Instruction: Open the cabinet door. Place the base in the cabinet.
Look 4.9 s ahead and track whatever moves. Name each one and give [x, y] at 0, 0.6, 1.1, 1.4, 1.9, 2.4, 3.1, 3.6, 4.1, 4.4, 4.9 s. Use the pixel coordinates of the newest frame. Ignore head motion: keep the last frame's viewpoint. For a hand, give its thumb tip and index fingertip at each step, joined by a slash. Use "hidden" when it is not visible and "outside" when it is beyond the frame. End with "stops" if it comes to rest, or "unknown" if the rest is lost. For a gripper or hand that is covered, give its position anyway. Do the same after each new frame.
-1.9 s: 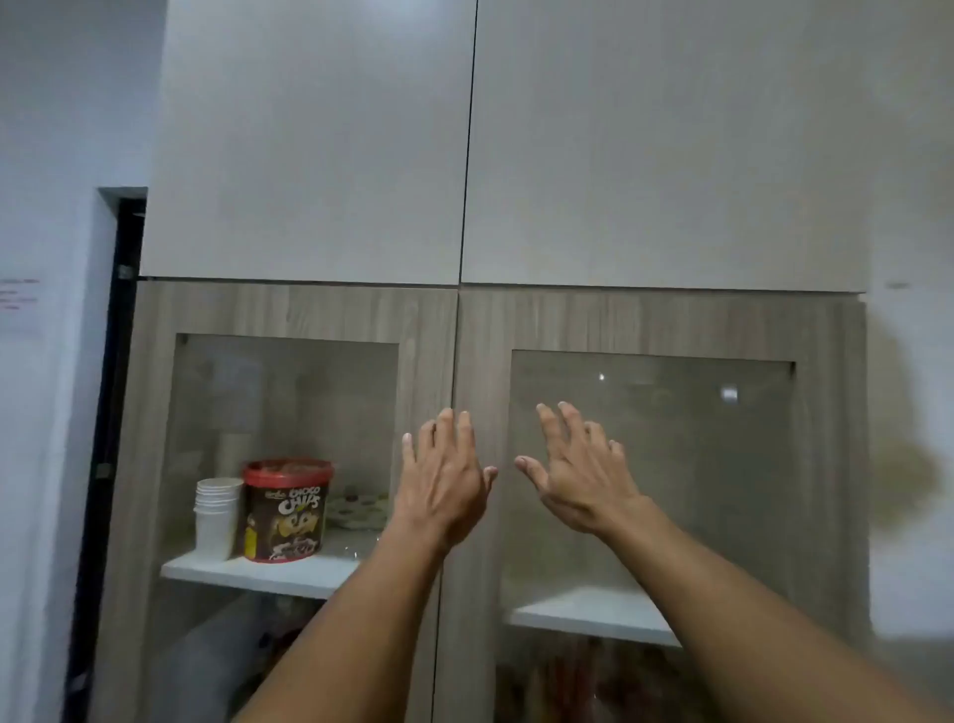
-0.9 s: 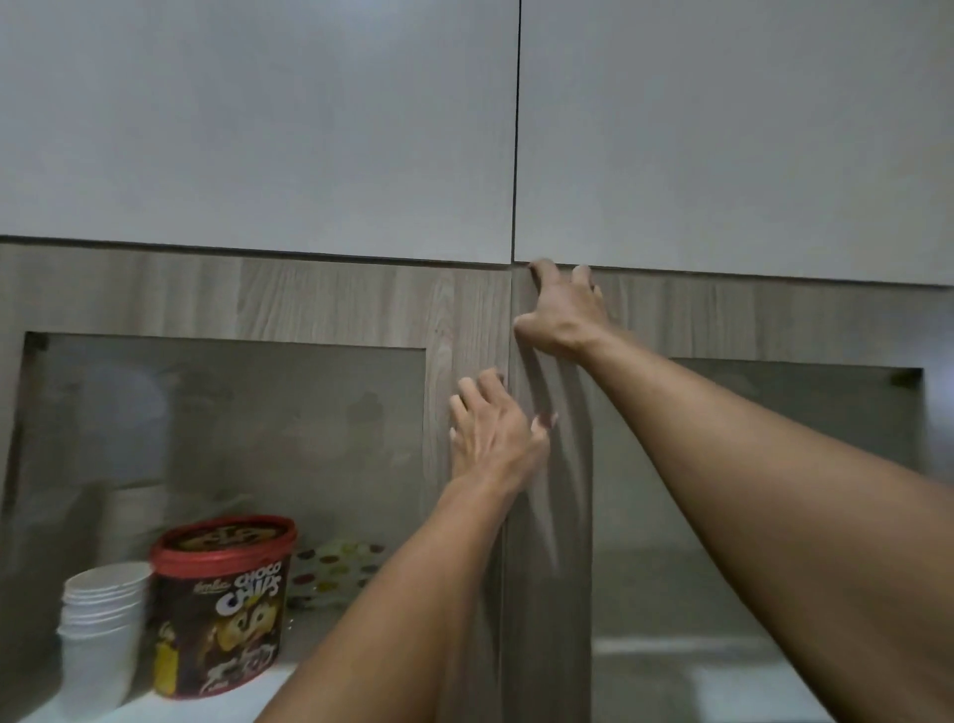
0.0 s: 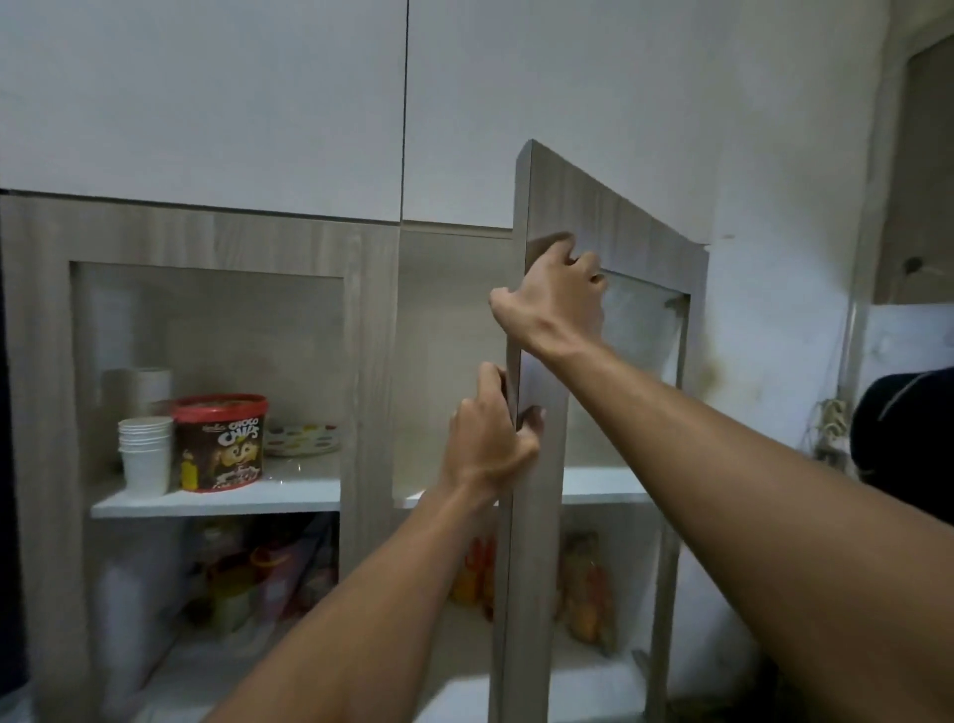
wood-framed glass cabinet door: [611, 514] [766, 565] [828, 543] [822, 530] [722, 479] stops
left hand: [536, 408]/[513, 394] outside/[887, 437] outside outside outside [752, 506]/[716, 486] [235, 619]/[182, 585] outside outside outside outside
right hand: [505, 290]/[562, 248] outside outside outside outside [821, 499]/[800, 453] [282, 617]/[282, 553] outside/[146, 708] outside outside outside

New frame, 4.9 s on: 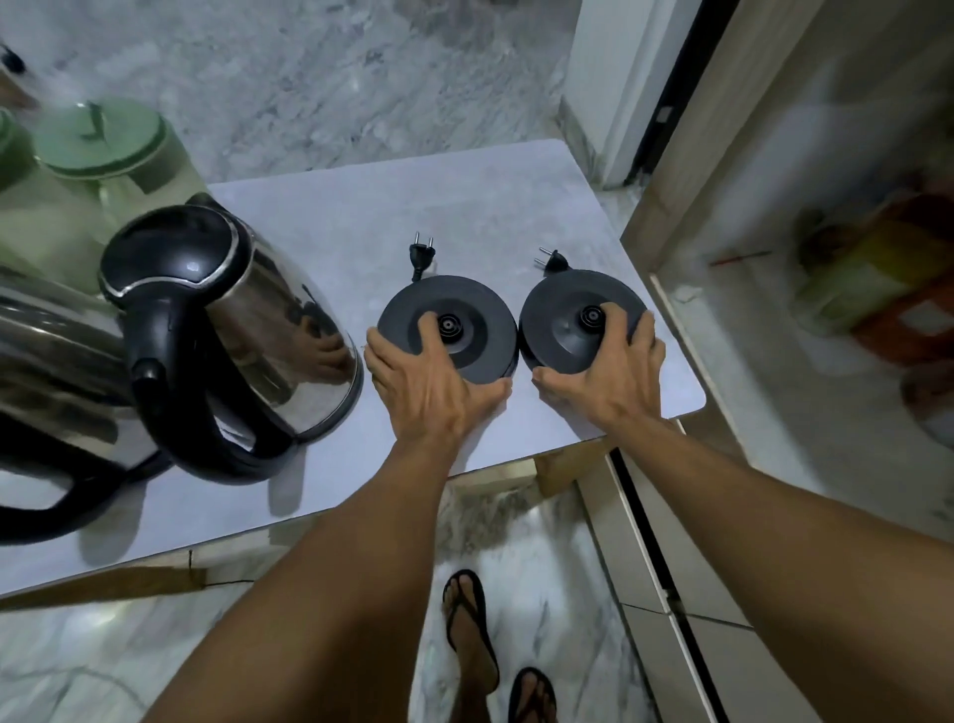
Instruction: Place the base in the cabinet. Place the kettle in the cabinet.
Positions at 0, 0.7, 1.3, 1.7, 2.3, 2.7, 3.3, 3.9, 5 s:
round black kettle base: [447, 332] [539, 262] hidden hidden hidden hidden hidden hidden hidden
round black kettle base: [583, 323] [934, 290] hidden hidden hidden hidden hidden hidden hidden
left hand: [508, 378]/[433, 322] [687, 412]/[494, 184] unknown
right hand: [538, 372]/[599, 312] [755, 404]/outside unknown

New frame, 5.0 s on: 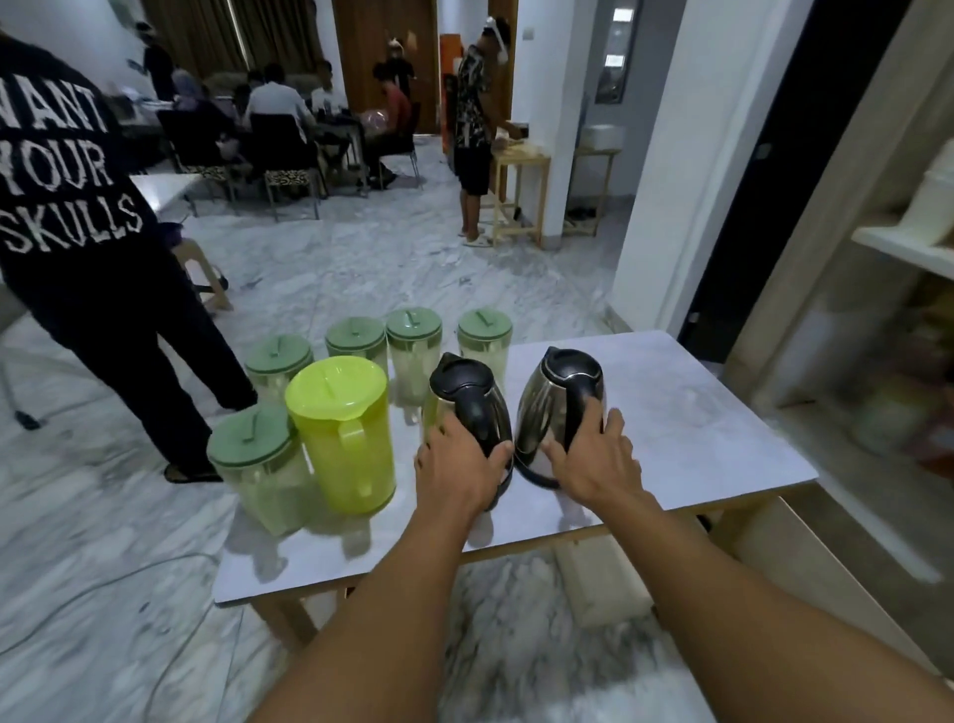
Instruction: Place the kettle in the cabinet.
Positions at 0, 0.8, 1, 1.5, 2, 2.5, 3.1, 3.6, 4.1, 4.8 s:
steel kettle with black lid: [467, 420] [474, 404] [489, 401] [937, 385] hidden hidden hidden hidden outside hidden
steel kettle with silver-rimmed lid: [562, 414] [582, 407] [626, 400] outside hidden hidden hidden hidden hidden hidden
left hand: [510, 443]/[455, 421] [502, 420]/[498, 431] [523, 396]/[514, 418] outside unknown
right hand: [546, 439]/[591, 401] [582, 399]/[597, 412] [630, 387]/[644, 398] outside unknown

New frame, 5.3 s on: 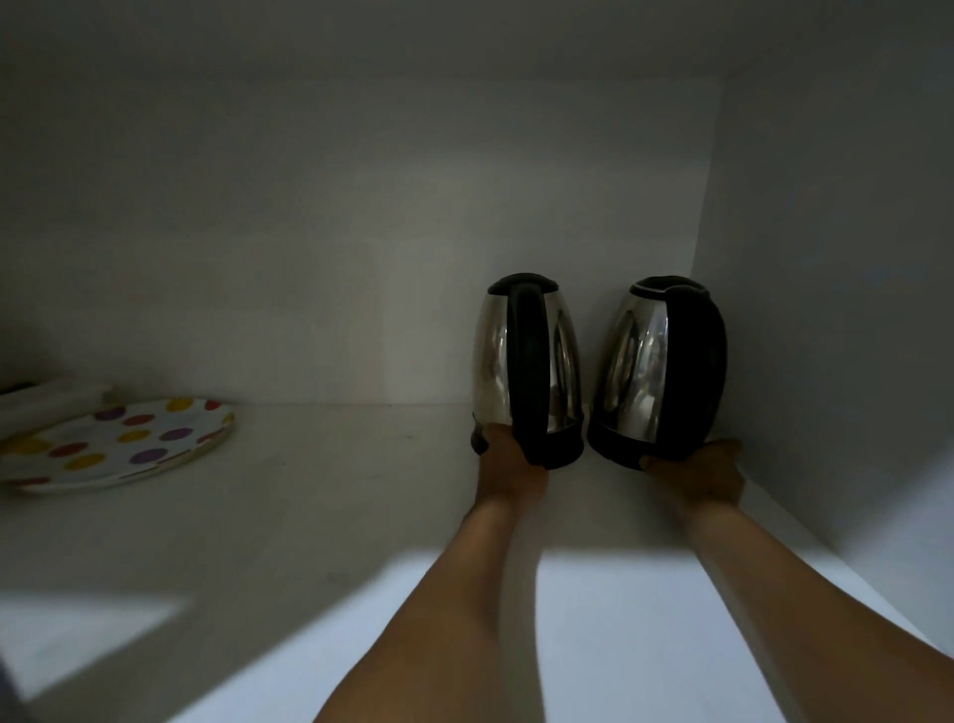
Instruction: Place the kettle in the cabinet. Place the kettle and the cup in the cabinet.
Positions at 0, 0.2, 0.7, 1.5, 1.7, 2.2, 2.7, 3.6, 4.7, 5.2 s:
lime green plastic pitcher: hidden hidden hidden hidden hidden hidden hidden hidden [517, 571] [366, 393]
clear cup with green lid: hidden hidden hidden hidden hidden hidden hidden hidden [239, 568] [258, 415]
left hand: [533, 465]/[510, 436] [552, 488]/[523, 435] outside/[417, 553] unknown
right hand: [641, 465]/[714, 454] [643, 483]/[714, 458] [598, 683]/[646, 544] unknown

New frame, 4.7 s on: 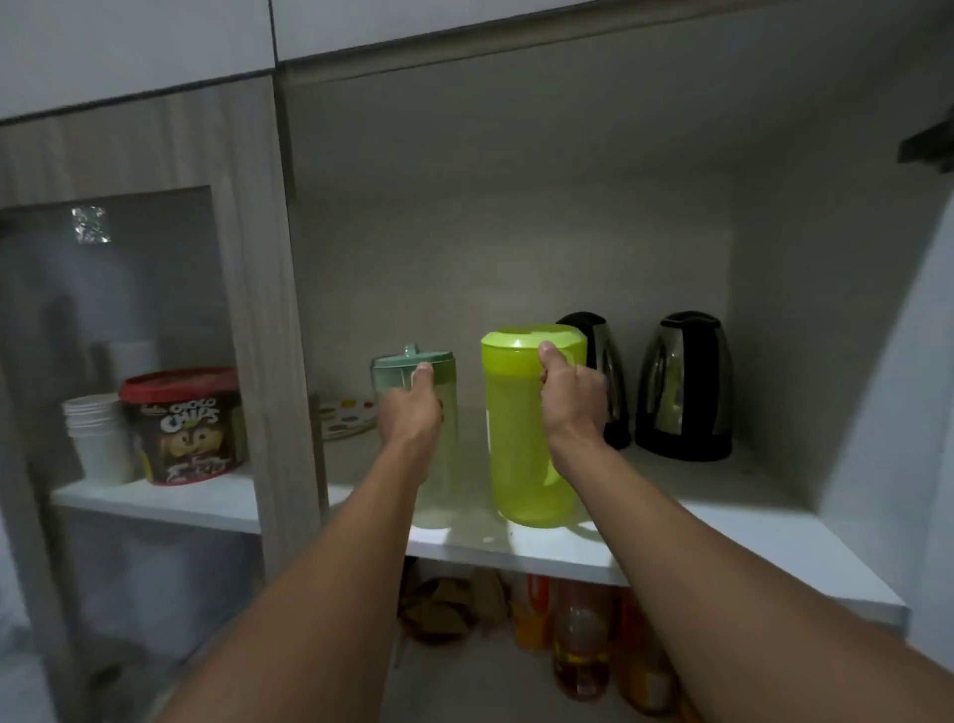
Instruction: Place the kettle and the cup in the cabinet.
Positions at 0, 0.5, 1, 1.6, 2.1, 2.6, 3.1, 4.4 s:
lime green plastic pitcher: [534, 425] [472, 380] [480, 375] stops
clear cup with green lid: [416, 432] [406, 400] [409, 389] [412, 386] stops
left hand: [420, 361]/[433, 393] [416, 354]/[418, 383] [416, 358]/[423, 374] [434, 366]/[421, 389] [436, 396]/[407, 401] [259, 560]/[216, 521] unknown
right hand: [545, 337]/[537, 380] [476, 322]/[467, 354] [473, 320]/[484, 345] [474, 336]/[497, 352] [480, 377]/[503, 380] [352, 527]/[375, 490] unknown

